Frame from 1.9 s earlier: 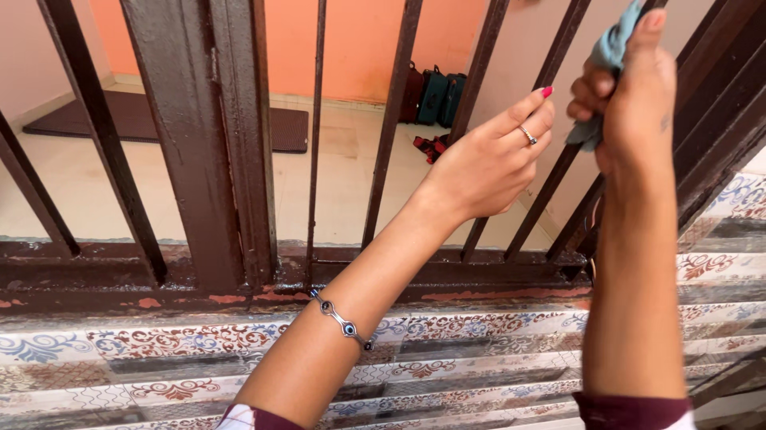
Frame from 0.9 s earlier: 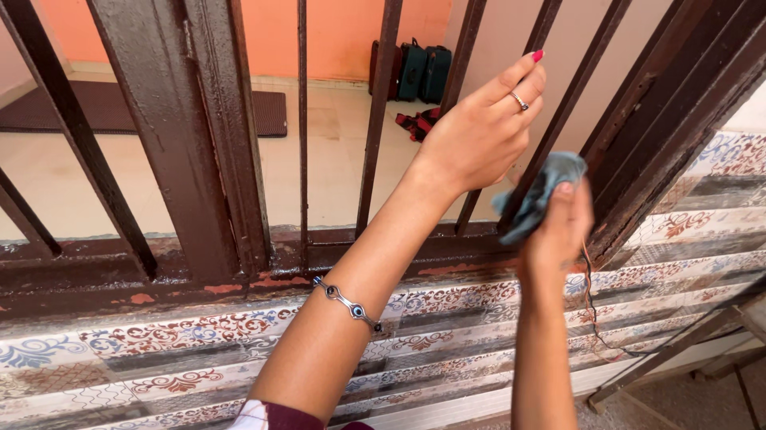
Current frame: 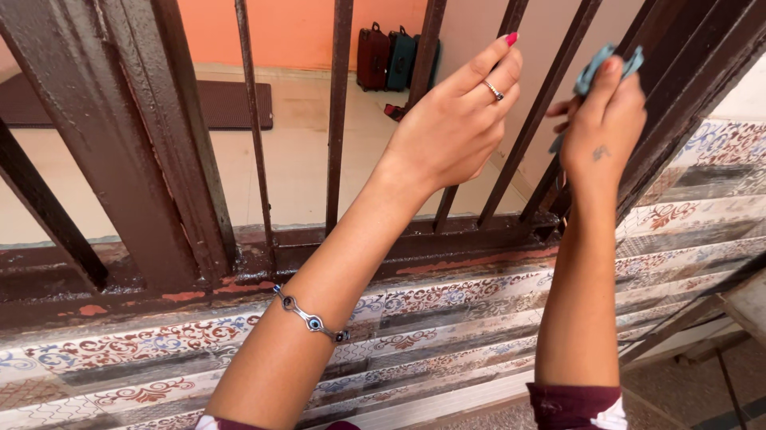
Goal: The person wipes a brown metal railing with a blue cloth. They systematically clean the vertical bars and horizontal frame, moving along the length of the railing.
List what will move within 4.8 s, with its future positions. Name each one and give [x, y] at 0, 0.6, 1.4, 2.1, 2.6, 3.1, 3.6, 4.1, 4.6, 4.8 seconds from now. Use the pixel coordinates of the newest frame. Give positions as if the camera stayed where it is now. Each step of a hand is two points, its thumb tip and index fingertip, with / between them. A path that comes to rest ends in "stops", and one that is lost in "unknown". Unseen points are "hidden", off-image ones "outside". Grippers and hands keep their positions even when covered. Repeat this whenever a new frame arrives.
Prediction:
blue cloth: [598, 72] [538, 182] [621, 66] [568, 130] [546, 209] [666, 46] [612, 130] [564, 205] [708, 154] [699, 157]
left hand: [491, 119]/[483, 86] [495, 119]/[486, 87] [491, 116]/[480, 82] [495, 120]/[483, 94] [501, 127]/[491, 96] [501, 125]/[490, 93] [495, 122]/[487, 88] [496, 129]/[488, 96] [505, 128]/[498, 96] [499, 129]/[496, 87]
right hand: [616, 59]/[589, 87] [545, 179]/[528, 192] [670, 33]/[632, 71] [605, 105]/[571, 141] [531, 207]/[561, 189] [734, 4]/[687, 23] [617, 112]/[593, 134] [564, 195]/[549, 208] [723, 145]/[726, 135] outside

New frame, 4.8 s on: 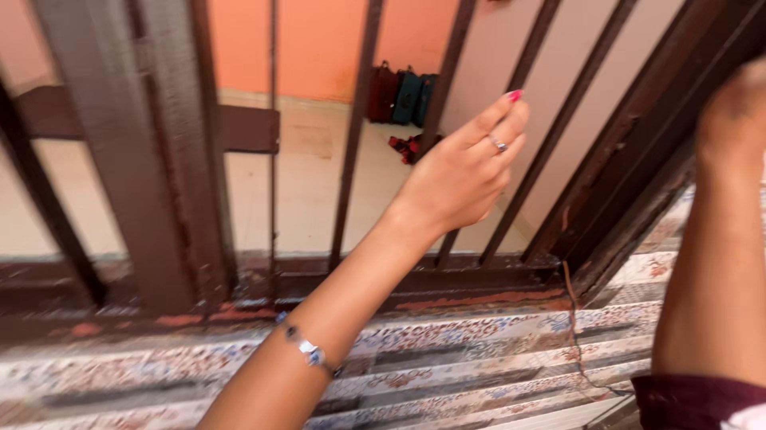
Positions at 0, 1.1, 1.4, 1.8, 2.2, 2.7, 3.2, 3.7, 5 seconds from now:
blue cloth: [683, 203] [651, 211] [623, 247] [613, 268] [705, 151] [633, 138] [585, 205] [561, 253] [632, 66]
left hand: [496, 170]/[494, 133] [497, 160]/[489, 134] [500, 160]/[490, 136] [495, 163]/[480, 142] stops
right hand: [730, 40]/[739, 25] [602, 213]/[678, 206] [582, 252]/[642, 240] [615, 275]/[623, 261] [694, 163]/[718, 136] [638, 129]/[648, 141] [590, 191]/[594, 207] [552, 268]/[566, 244] [639, 79]/[640, 55]

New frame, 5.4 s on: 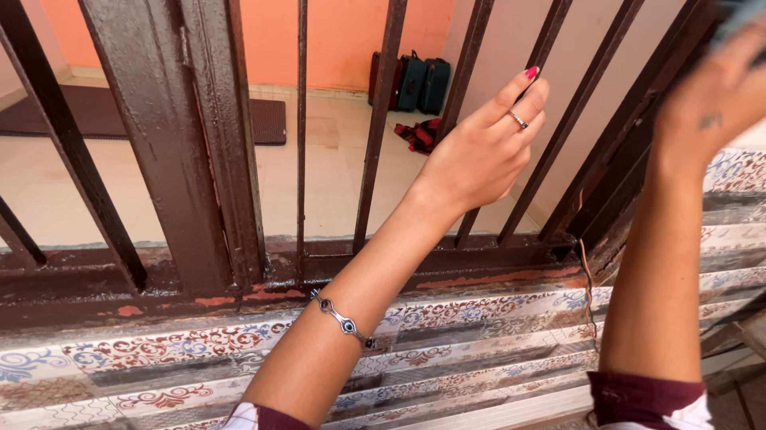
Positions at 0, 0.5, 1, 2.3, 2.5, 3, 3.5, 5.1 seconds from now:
blue cloth: [740, 19] [627, 69] [553, 210] [554, 138] [516, 206] [522, 218] [539, 39] [468, 50]
left hand: [512, 145]/[497, 128] [512, 149]/[507, 119] [514, 148]/[508, 119] [519, 145]/[520, 109] [520, 144]/[519, 112] [507, 146]/[503, 121] [461, 162]/[461, 138] [356, 138]/[391, 91]
right hand: [741, 29]/[723, 12] [652, 59]/[624, 76] [559, 198]/[547, 203] [552, 139]/[536, 141] [522, 201]/[516, 194] [524, 221]/[533, 203] outside [510, 16]/[496, 7]

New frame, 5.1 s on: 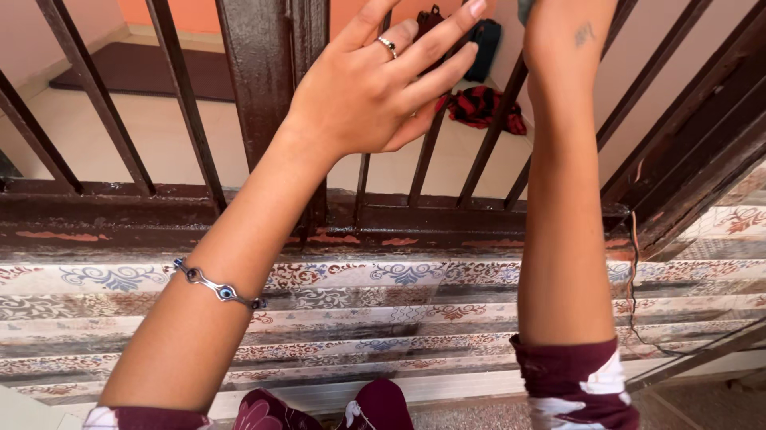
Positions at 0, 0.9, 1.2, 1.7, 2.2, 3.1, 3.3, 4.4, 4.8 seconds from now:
blue cloth: [524, 12] [458, 174] [488, 159] [448, 13] [412, 163] [422, 13] outside [360, 228] [330, 218]
left hand: [410, 98]/[447, 50] [374, 82]/[379, 56] [391, 90]/[374, 58] [379, 87]/[377, 55] [388, 85]/[375, 57] [346, 66]/outside [338, 68]/outside [337, 61]/outside [376, 139]/[397, 81]
right hand: outside [470, 186]/[489, 158] [504, 144]/[512, 127] outside [422, 140]/[415, 145] outside outside [374, 242]/[368, 197] [341, 244]/[332, 227]

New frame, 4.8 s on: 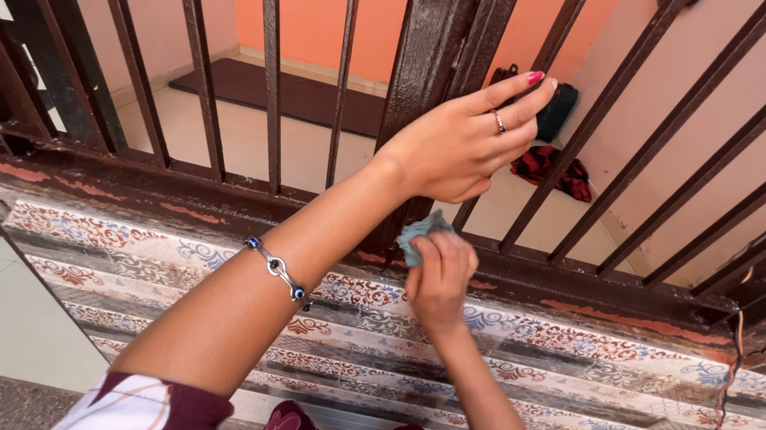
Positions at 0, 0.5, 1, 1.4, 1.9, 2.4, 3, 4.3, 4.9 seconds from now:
blue cloth: [421, 234] [423, 240] hidden hidden hidden hidden [475, 267] [657, 272] [477, 227]
left hand: [483, 169]/[517, 119] [515, 192]/[507, 134] [518, 178]/[480, 134] [517, 179]/[476, 141] [510, 174]/[477, 160] [511, 174]/[472, 144] [530, 180]/[490, 138] [524, 166]/[492, 119] [526, 162]/[490, 122]
right hand: [426, 261]/[423, 243] [389, 265]/[431, 231] [392, 273]/[415, 243] [387, 277]/[403, 254] [391, 274]/[405, 261] [397, 271]/[405, 254] [495, 285]/[484, 253] [632, 274]/[628, 287] [416, 249]/[450, 226]

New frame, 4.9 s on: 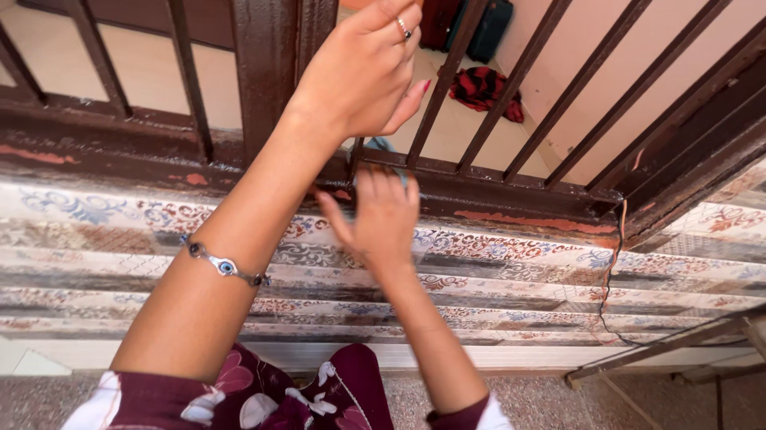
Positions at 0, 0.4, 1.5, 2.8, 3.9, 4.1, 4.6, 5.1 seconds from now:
blue cloth: [385, 161] [476, 185] [384, 178] outside outside outside [264, 138] hidden
left hand: [425, 83]/[385, 38] [428, 81]/[385, 33] [432, 96]/[391, 58] outside outside [310, 40]/outside [264, 177]/[310, 149] outside
right hand: [321, 191]/[358, 163] [451, 207]/[468, 190] [331, 206]/[363, 178] outside [366, 12]/[350, 10] [365, 26]/[351, 32] [368, 8]/[358, 20] [366, 17]/[355, 32]

